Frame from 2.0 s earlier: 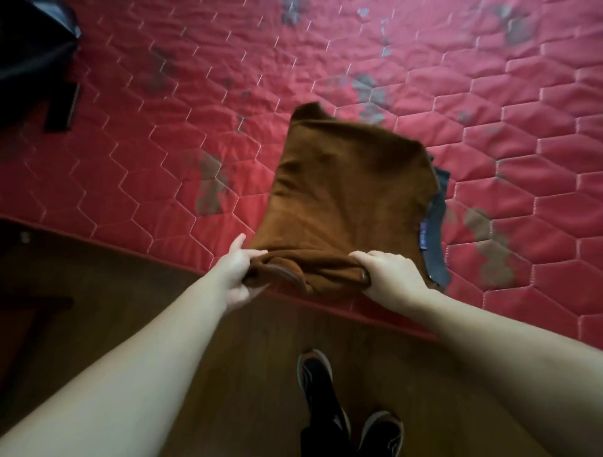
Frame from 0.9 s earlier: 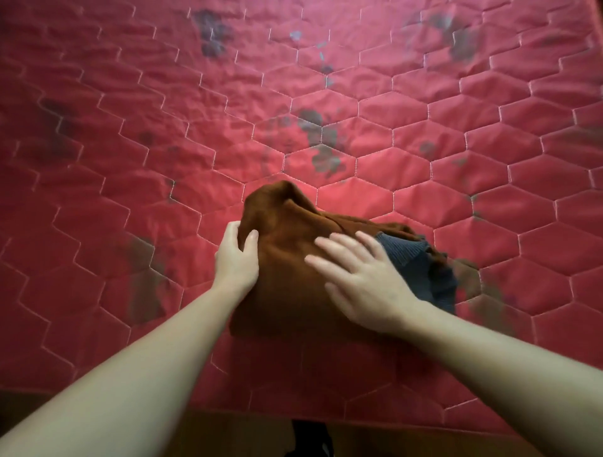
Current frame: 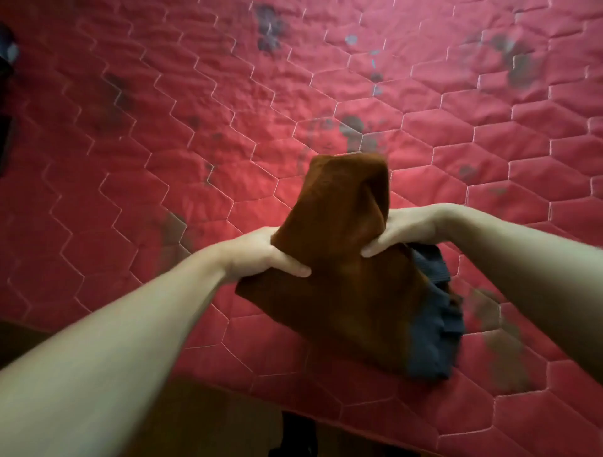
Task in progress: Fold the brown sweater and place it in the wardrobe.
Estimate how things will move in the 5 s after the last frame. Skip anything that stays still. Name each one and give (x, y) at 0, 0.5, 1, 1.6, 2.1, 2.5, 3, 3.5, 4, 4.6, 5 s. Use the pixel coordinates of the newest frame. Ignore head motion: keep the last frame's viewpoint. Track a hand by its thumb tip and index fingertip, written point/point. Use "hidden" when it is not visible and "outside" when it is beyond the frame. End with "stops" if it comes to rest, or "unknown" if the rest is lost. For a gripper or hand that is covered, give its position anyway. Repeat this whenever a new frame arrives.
brown sweater with grey hem: (353, 273) (397, 200) hidden hidden hidden hidden hidden hidden hidden hidden hidden
left hand: (305, 278)/(313, 256) (393, 216)/(406, 174) unknown
right hand: (362, 266)/(346, 239) (544, 180)/(500, 119) unknown

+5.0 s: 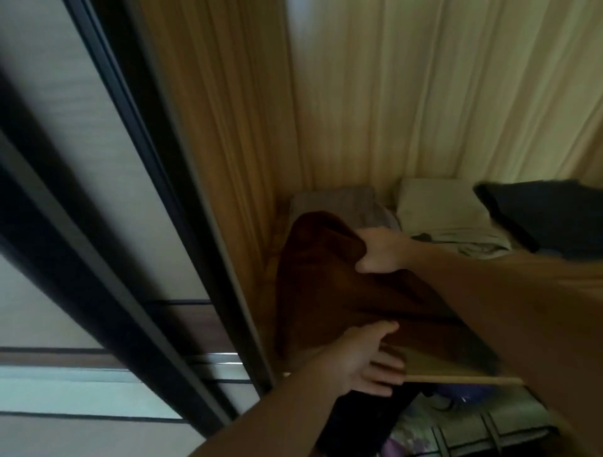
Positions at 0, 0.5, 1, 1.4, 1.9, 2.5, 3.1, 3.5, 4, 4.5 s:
brown sweater with grey hem: (363, 302) (363, 309) (356, 314) (363, 312) (405, 329) (405, 329) hidden hidden hidden hidden
grey panelled sliding wardrobe door: (122, 221) (122, 221) (122, 221) (122, 221) (122, 221) (146, 204) (241, 228) (348, 204) (446, 173) (540, 167)
left hand: (397, 323)/(395, 339) (376, 267)/(368, 244) (358, 270)/(337, 250) (362, 276)/(355, 251) (300, 331)/(322, 282) (176, 279)/(135, 108) (393, 288)/(492, 104) (525, 286)/outside outside outside
right hand: (351, 270)/(343, 253) (381, 281)/(380, 253) (367, 294)/(378, 262) (371, 290)/(380, 256) (285, 315)/(286, 290) (207, 319)/(246, 340) (387, 315)/(440, 379) outside outside outside

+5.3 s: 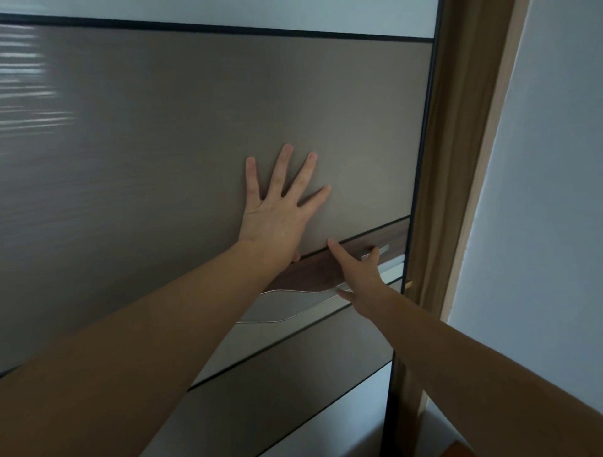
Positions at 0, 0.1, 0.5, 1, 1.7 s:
grey panelled sliding wardrobe door: (212, 221) (214, 219) (232, 217) (247, 213) (224, 224)
left hand: (296, 250)/(325, 178) (299, 251)/(328, 179) (315, 247)/(341, 176) (331, 241)/(357, 173) (311, 239)/(337, 185)
right hand: (329, 239)/(369, 242) (345, 232)/(381, 240) (383, 217)/(403, 236) (394, 210)/(411, 232) (372, 221)/(397, 222)

